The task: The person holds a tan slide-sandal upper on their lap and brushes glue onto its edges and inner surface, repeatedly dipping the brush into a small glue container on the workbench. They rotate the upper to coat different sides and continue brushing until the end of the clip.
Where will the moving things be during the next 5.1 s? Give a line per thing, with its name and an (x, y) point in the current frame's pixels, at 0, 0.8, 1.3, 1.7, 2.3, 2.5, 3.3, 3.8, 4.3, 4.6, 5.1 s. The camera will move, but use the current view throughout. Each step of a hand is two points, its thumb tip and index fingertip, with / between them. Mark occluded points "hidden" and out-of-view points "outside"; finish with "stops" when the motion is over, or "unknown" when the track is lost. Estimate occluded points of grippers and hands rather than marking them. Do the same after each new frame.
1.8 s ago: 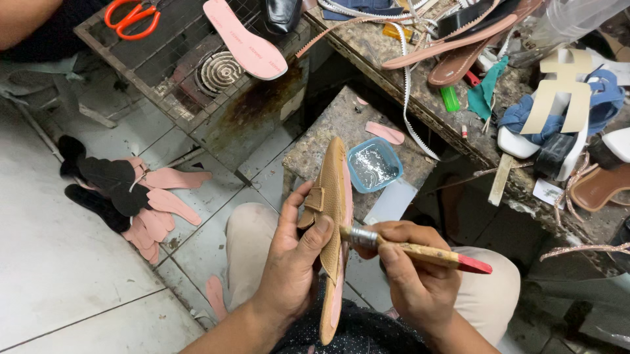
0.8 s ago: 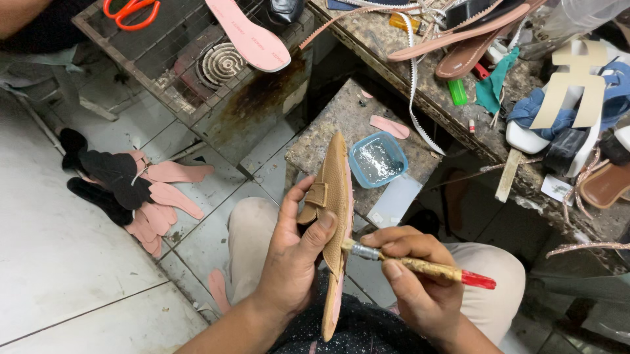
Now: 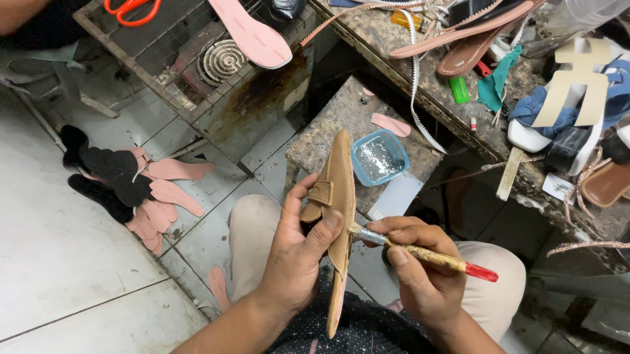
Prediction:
tan slide-sandal upper with pink insole: (340, 224) (321, 218) (326, 215) (336, 215) (335, 217) (333, 215) (332, 212) (329, 212) (322, 204) (333, 209) (339, 215)
wooden glue brush with red tip: (421, 253) (396, 156) (430, 196) (427, 257) (420, 257) (422, 277) (423, 273) (419, 273) (423, 274) (420, 267) (421, 245)
left hand: (332, 214)/(323, 178) (313, 212)/(301, 176) (317, 208)/(307, 173) (329, 210)/(315, 171) (328, 210)/(314, 172) (326, 210)/(312, 172) (328, 209)/(310, 172) (324, 207)/(306, 172) (320, 205)/(298, 167) (330, 214)/(312, 168) (332, 221)/(321, 174)
right hand: (398, 255)/(398, 238) (380, 164)/(388, 159) (411, 195)/(402, 187) (401, 254)/(398, 236) (396, 262)/(393, 245) (395, 279)/(393, 263) (396, 276)/(395, 260) (391, 274)/(391, 256) (393, 276)/(392, 260) (391, 271)/(390, 255) (395, 244)/(394, 222)

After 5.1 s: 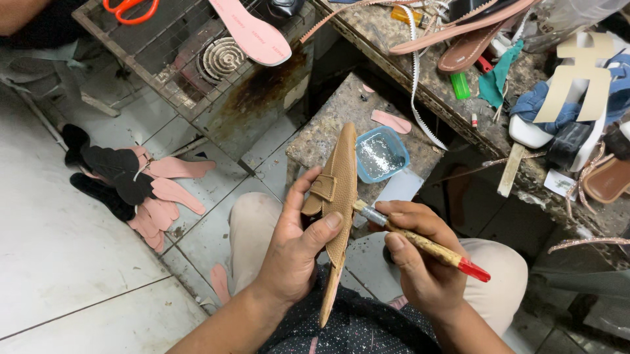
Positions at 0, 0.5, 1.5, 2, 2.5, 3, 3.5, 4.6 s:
tan slide-sandal upper with pink insole: (339, 212) (329, 202) (317, 216) (305, 191) (320, 231) (333, 237) (316, 206) (316, 226)
wooden glue brush with red tip: (421, 242) (411, 266) (439, 226) (382, 218) (442, 164) (433, 154) (433, 161) (403, 150)
left hand: (332, 218)/(321, 172) (323, 199)/(310, 163) (289, 197)/(309, 172) (292, 223)/(285, 150) (308, 198)/(319, 202) (289, 177)/(315, 171) (308, 186)/(315, 194) (300, 189)/(310, 196)
right hand: (395, 241)/(394, 219) (385, 268)/(382, 250) (423, 229)/(423, 203) (366, 245)/(372, 191) (417, 201)/(438, 135) (408, 197)/(423, 130) (413, 165)/(411, 150) (390, 157)/(395, 149)

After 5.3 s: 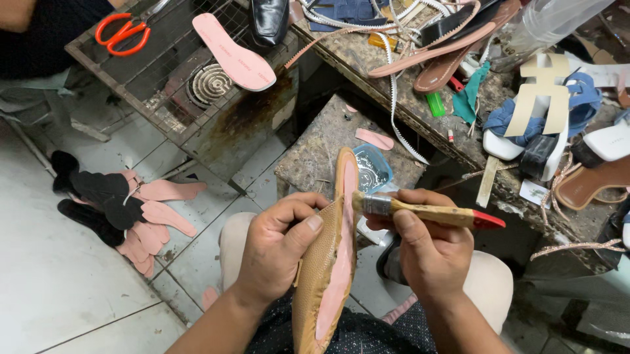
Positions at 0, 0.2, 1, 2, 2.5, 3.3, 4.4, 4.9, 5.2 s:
tan slide-sandal upper with pink insole: (329, 256) (329, 255) (327, 259) (331, 260) (328, 247) (307, 219) (324, 226) (326, 233) (324, 232)
wooden glue brush with red tip: (428, 212) (417, 232) (409, 229) (419, 223) (413, 247) (378, 169) (401, 304) (418, 269) (408, 289)
left hand: (316, 223)/(323, 230) (320, 229)/(324, 231) (327, 221)/(326, 228) (331, 227)/(330, 232) (322, 217)/(322, 220) (289, 214)/(293, 214) (295, 208)/(314, 196) (306, 211)/(326, 204) (308, 211)/(325, 205)
right hand: (407, 218)/(406, 196) (388, 231)/(390, 209) (383, 231)/(384, 212) (393, 229)/(394, 212) (388, 254)/(386, 237) (369, 178)/(372, 171) (362, 292)/(370, 269) (384, 267)/(384, 246) (372, 286)/(375, 264)

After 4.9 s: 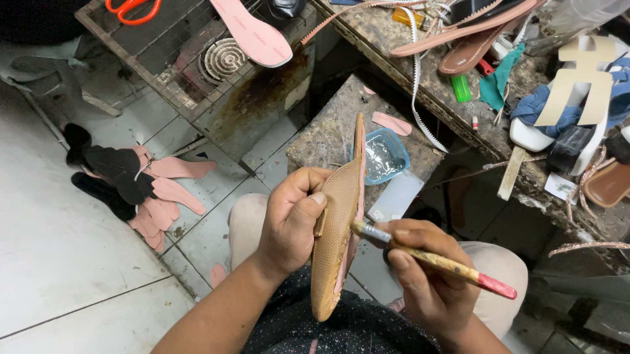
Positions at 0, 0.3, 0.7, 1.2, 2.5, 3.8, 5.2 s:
wooden glue brush with red tip: (433, 261) (421, 280) (431, 255) (421, 272) (419, 281) (421, 292) (395, 226)
left hand: (319, 196)/(340, 189) (321, 196)/(339, 190) (322, 198)/(340, 192) (319, 189)/(335, 189) (311, 184)/(321, 187) (307, 180)/(318, 184) (340, 286)/(315, 191)
right hand: (397, 256)/(398, 235) (384, 275)/(388, 253) (399, 253)/(402, 232) (385, 268)/(387, 245) (379, 278)/(386, 254) (388, 291)/(388, 271) (348, 263)/(395, 203)

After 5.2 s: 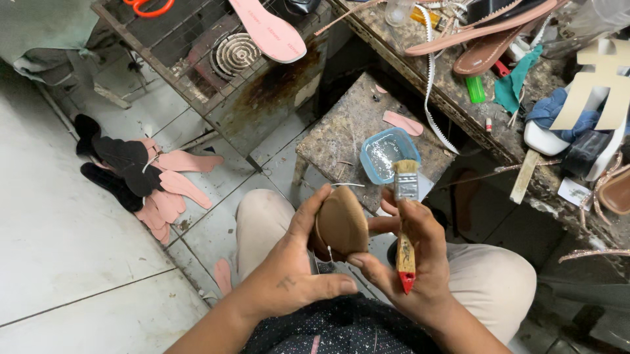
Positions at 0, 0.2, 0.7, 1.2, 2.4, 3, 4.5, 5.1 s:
tan slide-sandal upper with pink insole: (341, 222) (336, 228) (328, 231) (328, 237) (344, 229) stops
wooden glue brush with red tip: (406, 226) (399, 232) (423, 164) (416, 165) (452, 284) (448, 267) (443, 282) (448, 298)
left hand: (348, 284)/(325, 188) (352, 278)/(331, 190) (345, 273)/(325, 193) (345, 267)/(324, 198) (352, 231)/(352, 217) (352, 229)/(355, 217) (339, 230)/(350, 205) (345, 248)/(344, 198)
right hand: (355, 261)/(407, 203) (368, 265)/(396, 206) (408, 170)/(408, 160) (406, 170)/(410, 161) (418, 284)/(414, 260) (415, 269)/(413, 248) (410, 280)/(406, 257) (418, 294)/(413, 272)

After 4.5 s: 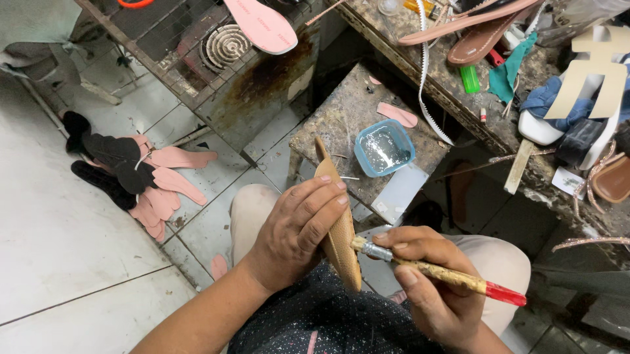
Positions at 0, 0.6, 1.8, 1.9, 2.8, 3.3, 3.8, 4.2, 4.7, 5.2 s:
tan slide-sandal upper with pink insole: (338, 222) (337, 224) (344, 238) (345, 240) (345, 244) (345, 245) (347, 247) (346, 245) (317, 228) (316, 222)
wooden glue brush with red tip: (438, 273) (443, 290) (444, 281) (445, 281) (443, 274) (446, 279) (448, 269) (446, 276) (412, 155) (421, 162)
left hand: (334, 224)/(344, 198) (340, 242)/(338, 191) (349, 262)/(343, 194) (349, 269)/(344, 196) (348, 278)/(348, 202) (352, 282)/(350, 206) (351, 282)/(352, 208) (355, 285)/(353, 209) (308, 252)/(308, 179) (317, 255)/(302, 173)
right hand: (405, 272)/(402, 249) (414, 286)/(408, 265) (414, 279)/(410, 258) (414, 281)/(410, 258) (412, 274)/(409, 251) (415, 278)/(411, 260) (415, 268)/(414, 248) (413, 276)/(410, 256) (395, 162)/(401, 155) (407, 167)/(410, 160)

